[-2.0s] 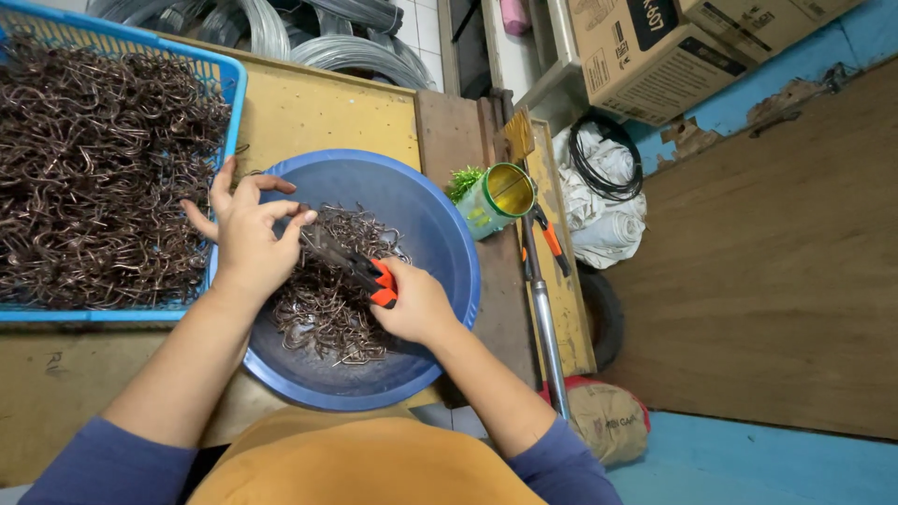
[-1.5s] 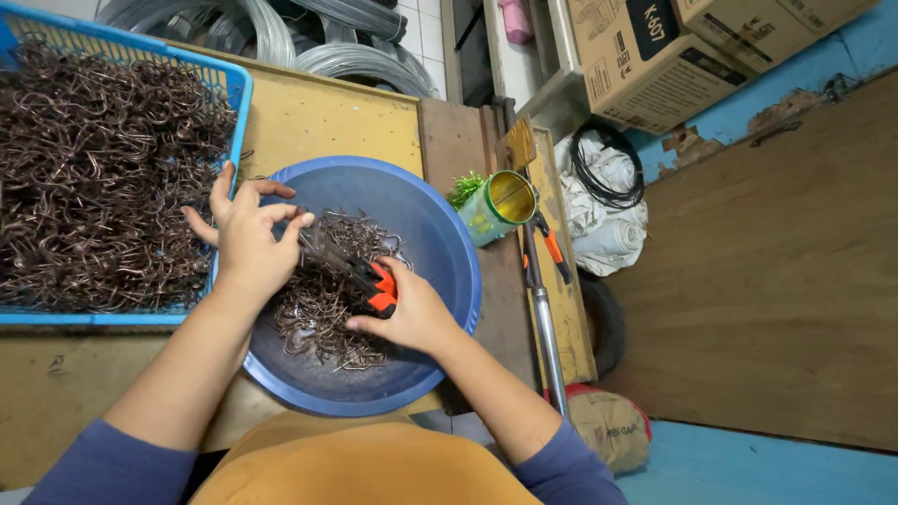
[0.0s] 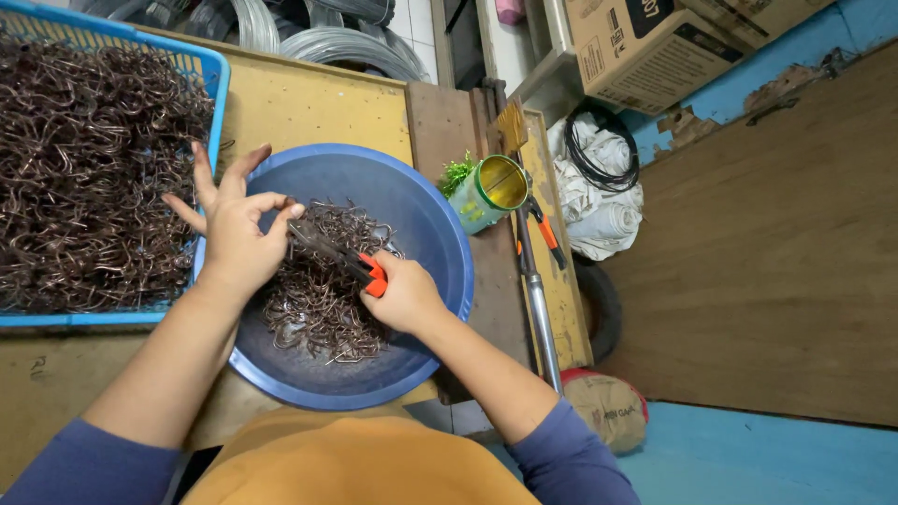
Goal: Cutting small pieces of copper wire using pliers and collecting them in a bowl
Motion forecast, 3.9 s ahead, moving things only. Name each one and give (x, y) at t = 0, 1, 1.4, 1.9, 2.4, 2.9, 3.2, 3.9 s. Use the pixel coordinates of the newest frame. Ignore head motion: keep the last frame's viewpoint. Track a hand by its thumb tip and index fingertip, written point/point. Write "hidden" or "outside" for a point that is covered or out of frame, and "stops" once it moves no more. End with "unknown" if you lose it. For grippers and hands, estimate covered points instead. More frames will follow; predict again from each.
orange and black cutting pliers: (351, 261) (349, 265) (389, 244) (417, 238) (404, 233) (391, 231) stops
left hand: (298, 211)/(293, 208) (294, 213)/(291, 212) (300, 208)/(293, 211) (313, 245)/(352, 225) (177, 164)/(100, 119) (103, 163)/(62, 127) (115, 160)/(75, 117) (89, 140)/(92, 123)
right hand: (366, 294)/(372, 275) (366, 295)/(371, 283) (388, 274)/(390, 266) (403, 265)/(395, 251) (384, 253)/(409, 206) (383, 258)/(394, 217) stops

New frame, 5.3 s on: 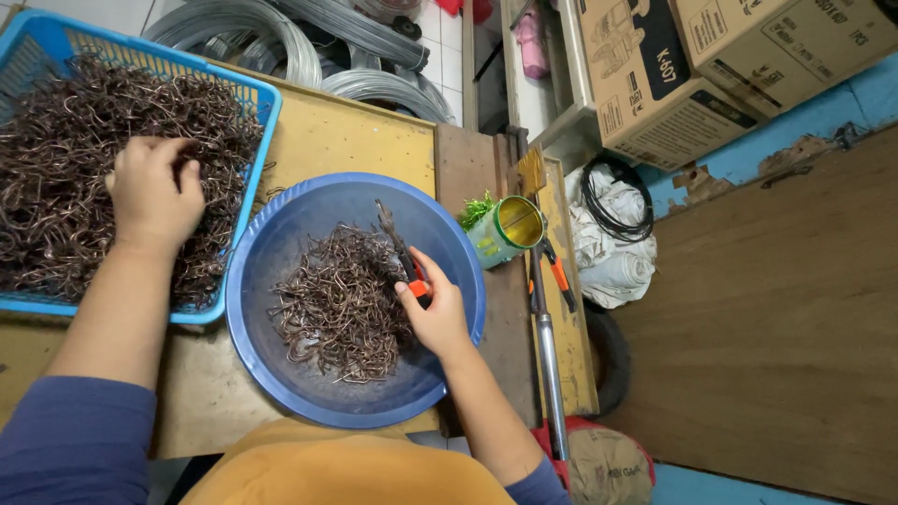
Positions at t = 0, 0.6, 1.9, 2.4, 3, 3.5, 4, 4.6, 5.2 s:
small bent copper wire piece: hidden hidden hidden (148, 127) (322, 223) (357, 262) (354, 261) (355, 253) (360, 260)
left hand: (193, 163)/(188, 142) (233, 207)/(217, 188) (197, 156)/(185, 143) (142, 135)/(151, 128) (314, 225)/(327, 224) (363, 271)/(348, 252) (346, 262)/(362, 260) (357, 266)/(356, 265) (359, 270)/(359, 264)
right hand: (399, 284)/(410, 249) (399, 283)/(411, 249) (401, 283)/(411, 249) (402, 282)/(411, 248) (411, 276)/(425, 245) (407, 275)/(420, 245) (397, 293)/(412, 280) (402, 281)/(406, 280) (409, 315)/(397, 281)

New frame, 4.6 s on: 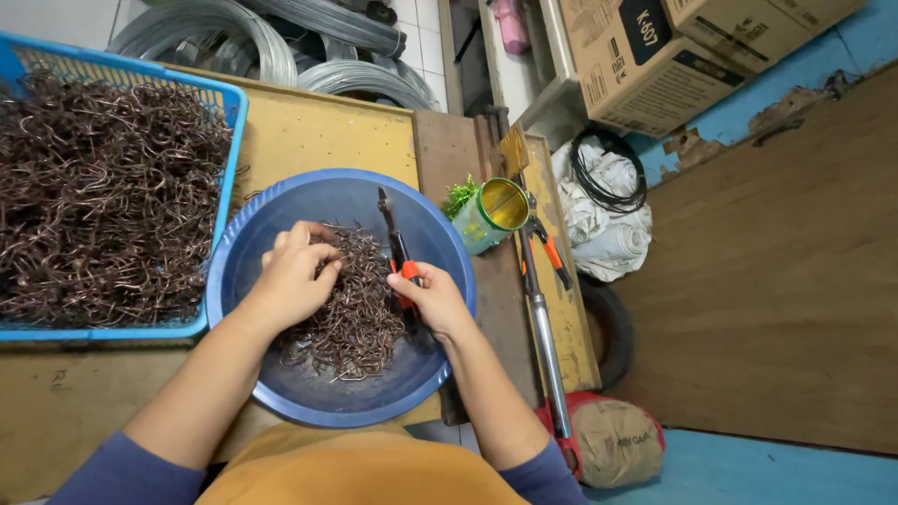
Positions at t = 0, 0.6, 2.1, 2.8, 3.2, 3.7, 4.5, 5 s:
orange and black cutting pliers: (398, 248) (388, 249) (385, 252) (396, 250) (379, 259) stops
small bent copper wire piece: (338, 252) (344, 259) (326, 228) stops
left hand: (341, 266)/(341, 265) (344, 269)/(344, 263) (325, 236)/(316, 239) (331, 241)/(322, 243) (320, 233)/(314, 239) (325, 238)/(317, 243) stops
right hand: (389, 277)/(393, 275) (399, 311)/(384, 277) (392, 312)/(386, 289) (399, 308)/(397, 285) (397, 318)/(392, 290) stops

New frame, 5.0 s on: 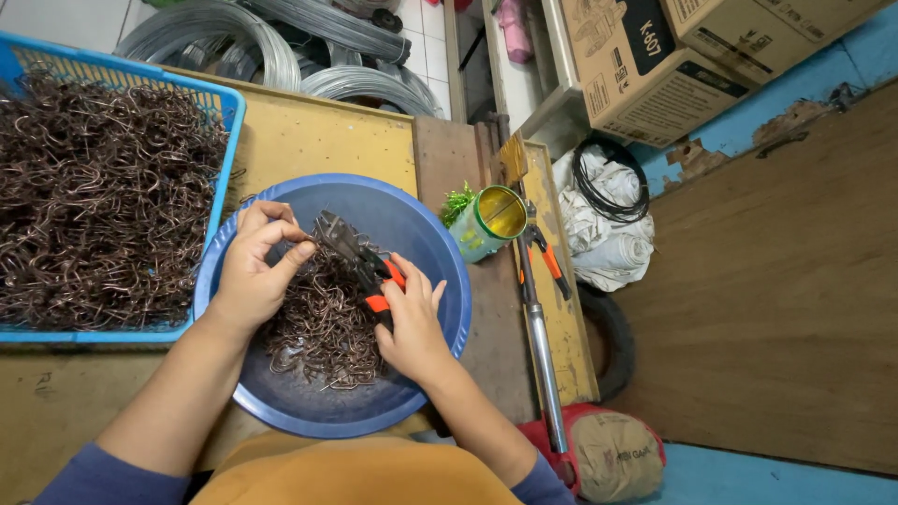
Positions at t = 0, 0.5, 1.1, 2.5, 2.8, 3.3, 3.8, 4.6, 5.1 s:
orange and black cutting pliers: (363, 267) (363, 271) (358, 276) (353, 283) (353, 285) (370, 267) (393, 257) (380, 260) (385, 261)
left hand: (311, 244)/(306, 248) (320, 246)/(311, 245) (324, 249)/(309, 246) (326, 255)/(314, 255) (321, 253)/(312, 256) (321, 251)/(310, 253) (352, 278)/(344, 250) (157, 209)/(112, 184) (103, 196)/(105, 161)
right hand: (384, 328)/(380, 300) (383, 324)/(382, 298) (345, 317)/(375, 264) (344, 313)/(359, 288) (348, 309)/(361, 292) (377, 303)/(379, 280) (388, 295)/(388, 272) (386, 301)/(392, 246) (387, 301)/(396, 245)

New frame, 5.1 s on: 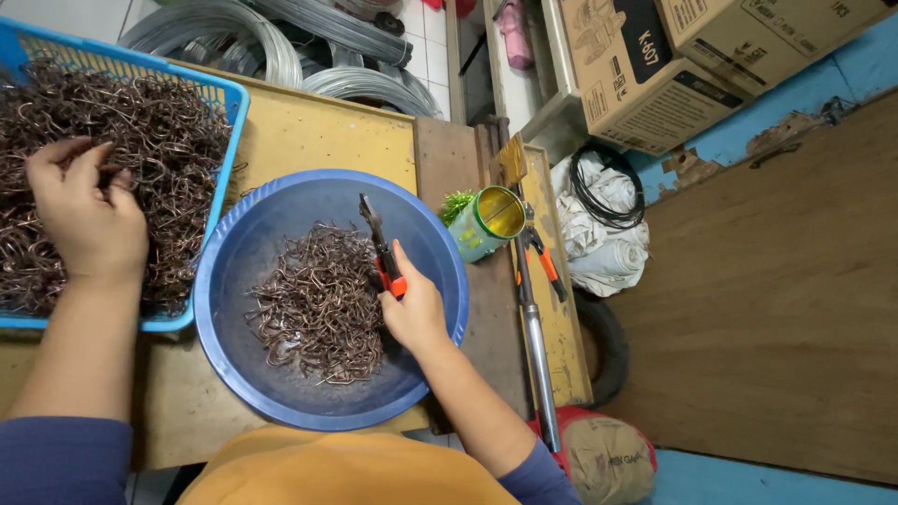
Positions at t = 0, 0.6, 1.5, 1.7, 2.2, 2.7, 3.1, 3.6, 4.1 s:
small bent copper wire piece: hidden (95, 152) (342, 248) (336, 239) (323, 226) (322, 213) (331, 234) (333, 212) (337, 216)
left hand: (106, 182)/(109, 147) (93, 155)/(102, 150) (342, 261)/(324, 221) (334, 250)/(335, 238) (319, 238)/(323, 230) (311, 228)/(312, 221) (328, 247)/(325, 230) (340, 256)/(345, 222) (347, 253)/(348, 243)
right hand: (385, 295)/(396, 240) (385, 297)/(394, 239) (383, 292)/(397, 239) (381, 298)/(394, 242) (386, 295)/(396, 241) (387, 298)/(395, 240) (385, 296)/(396, 241) (387, 296)/(398, 242) (389, 288)/(383, 263)

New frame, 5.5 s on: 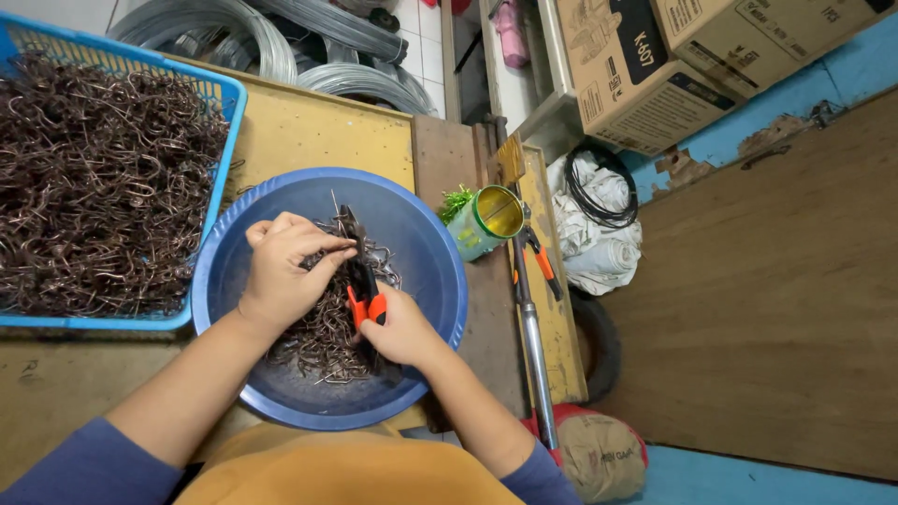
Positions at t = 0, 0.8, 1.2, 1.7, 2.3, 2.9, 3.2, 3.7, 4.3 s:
right hand: (364, 325)/(356, 314) (365, 319)/(364, 298) (357, 318)/(352, 294) (363, 312)/(358, 298) (340, 297)/(347, 294) (346, 320)/(345, 290) (344, 299)/(346, 300) (352, 324)/(347, 298) (349, 315)/(349, 305)

